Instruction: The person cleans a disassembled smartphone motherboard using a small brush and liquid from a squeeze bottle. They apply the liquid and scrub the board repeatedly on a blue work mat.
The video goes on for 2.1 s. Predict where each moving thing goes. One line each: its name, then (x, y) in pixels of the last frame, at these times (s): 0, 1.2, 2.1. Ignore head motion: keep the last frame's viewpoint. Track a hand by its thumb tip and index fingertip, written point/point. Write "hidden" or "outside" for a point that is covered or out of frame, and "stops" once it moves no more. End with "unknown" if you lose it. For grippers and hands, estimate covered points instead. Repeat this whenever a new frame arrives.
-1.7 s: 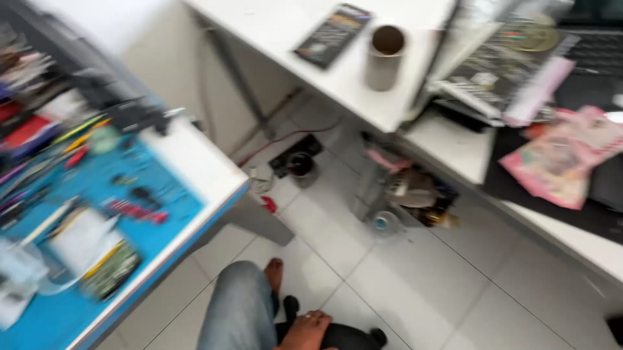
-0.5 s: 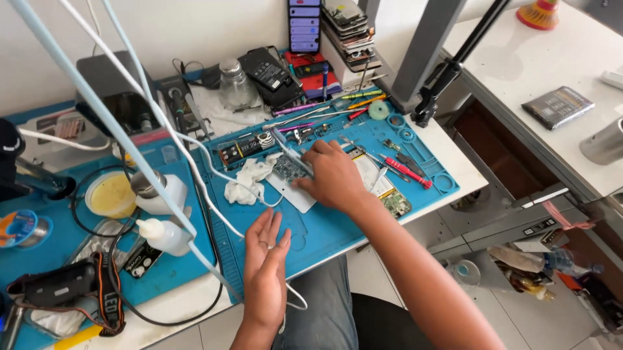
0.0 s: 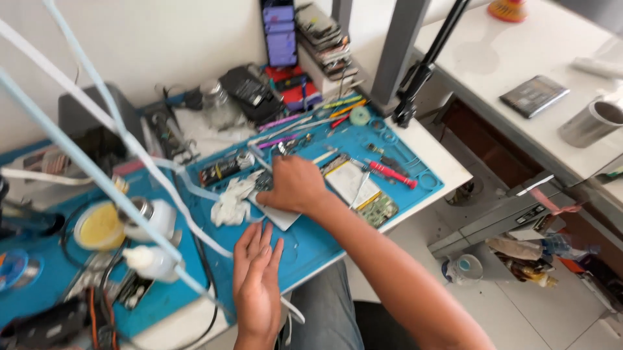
metal board holder with motherboard: (274, 202) (497, 280) outside
light blue toothbrush: (261, 160) (543, 264) outside
left hand: (261, 248)/(255, 227) (467, 251)/(488, 243) outside
right hand: (257, 197)/(279, 179) (548, 287)/(528, 271) outside

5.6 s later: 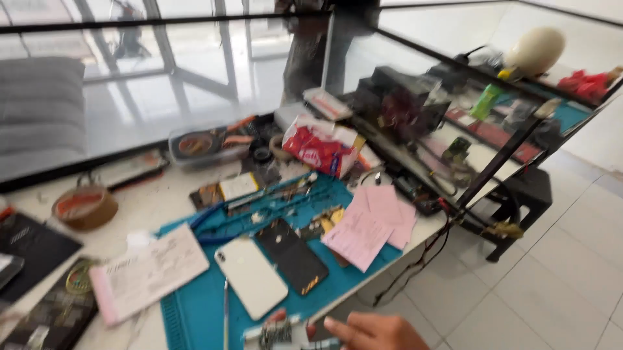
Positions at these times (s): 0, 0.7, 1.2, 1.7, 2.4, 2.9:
light blue toothbrush: (323, 343) (281, 337) outside outside outside outside
right hand: outside/(321, 315) (315, 339)/(298, 327) outside/(289, 349) outside outside outside

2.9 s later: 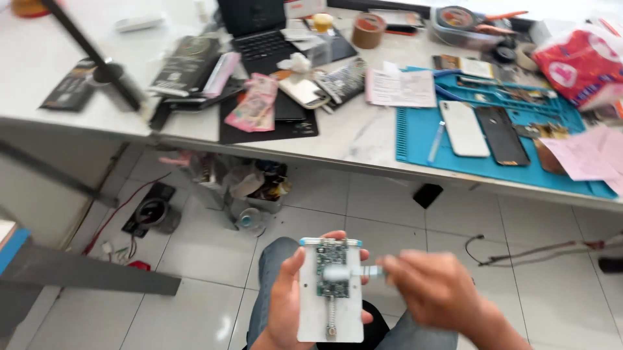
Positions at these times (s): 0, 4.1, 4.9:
metal board holder with motherboard: (331, 289) outside outside
light blue toothbrush: (362, 271) outside outside
left hand: (302, 251)/(342, 237) outside outside
right hand: (393, 272)/(382, 261) outside outside

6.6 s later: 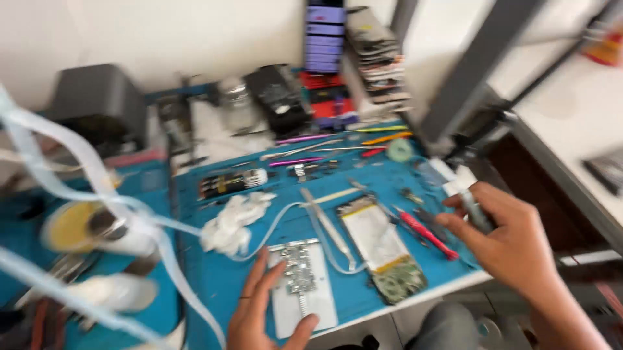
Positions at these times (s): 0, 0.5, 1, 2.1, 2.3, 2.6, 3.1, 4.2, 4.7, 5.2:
light blue toothbrush: (463, 196) (430, 203) (545, 279) (513, 304) (517, 304) (511, 305) (476, 289) (416, 273) (329, 260) (312, 281)
clear plastic squeeze bottle: (115, 294) (115, 294) outside (237, 293) (235, 299) (236, 307) (224, 300) (231, 278) (233, 257) (227, 258)
left hand: (314, 307)/(288, 259) (139, 312)/(76, 293) (122, 294)/(77, 269) (229, 309)/(243, 274) (226, 312)/(241, 280) (225, 319)/(242, 289) (223, 313)/(224, 279) (234, 295)/(223, 262) (247, 268)/(228, 237) (241, 266)/(216, 234)
right hand: (440, 220)/(452, 217) (393, 218)/(389, 205) (498, 295)/(484, 280) (477, 310)/(469, 305) (481, 310)/(473, 305) (478, 312)/(470, 305) (483, 306)/(454, 281) (436, 307)/(415, 280) (365, 307)/(341, 267) (358, 319)/(336, 278)

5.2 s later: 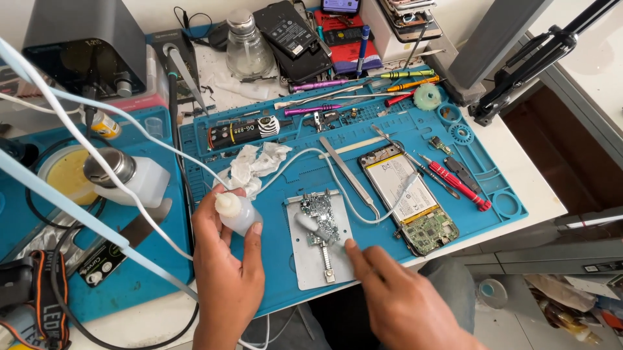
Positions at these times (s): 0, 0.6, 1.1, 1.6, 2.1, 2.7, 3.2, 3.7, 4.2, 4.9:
metal board holder with motherboard: (322, 239) (322, 239) (322, 239) (328, 236) (333, 228) (339, 241) stops
light blue toothbrush: (329, 239) (346, 220) (336, 227) (359, 234) (390, 236) (342, 237) (336, 250) (354, 220) (351, 263) (354, 249)
left hand: (254, 223)/(224, 188) (273, 231)/(211, 190) (300, 266)/(267, 257) (337, 249)/(312, 189) (357, 231)/(324, 173) (343, 253)/(302, 191) (343, 256)/(300, 190) (343, 256)/(300, 190) (345, 259)/(310, 195) (341, 259)/(313, 197)
right hand: (379, 276)/(355, 235) (381, 273)/(361, 232) (380, 278)/(356, 236) (391, 282)/(379, 245) (445, 296)/(404, 262) (385, 277)/(359, 241) (389, 273)/(359, 240) (398, 279)/(366, 243) (404, 294)/(374, 259) (396, 294)/(375, 256)

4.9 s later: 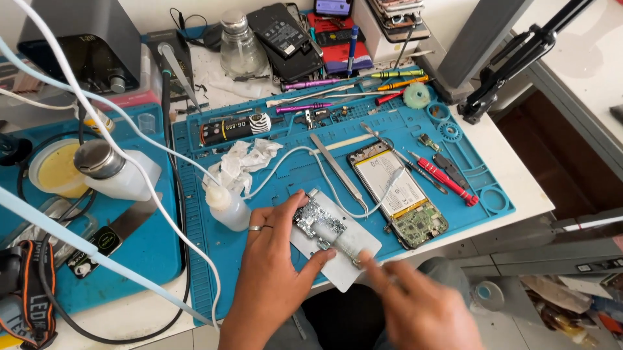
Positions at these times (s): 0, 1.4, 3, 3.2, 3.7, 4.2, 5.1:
light blue toothbrush: (346, 247) outside hidden (350, 108) (408, 196) (426, 203) (515, 245)
opened smartphone with exposed battery: (396, 192) (396, 192) (396, 192) (396, 192) (398, 192) (405, 194) (457, 253)
left hand: (331, 255)/(304, 194) (346, 254)/(310, 198) (344, 255)/(311, 200) (333, 255)/(301, 187) (326, 252)/(300, 187) (325, 249)/(299, 186) (449, 262)/(455, 244)
right hand: (387, 292)/(366, 253) outside unknown

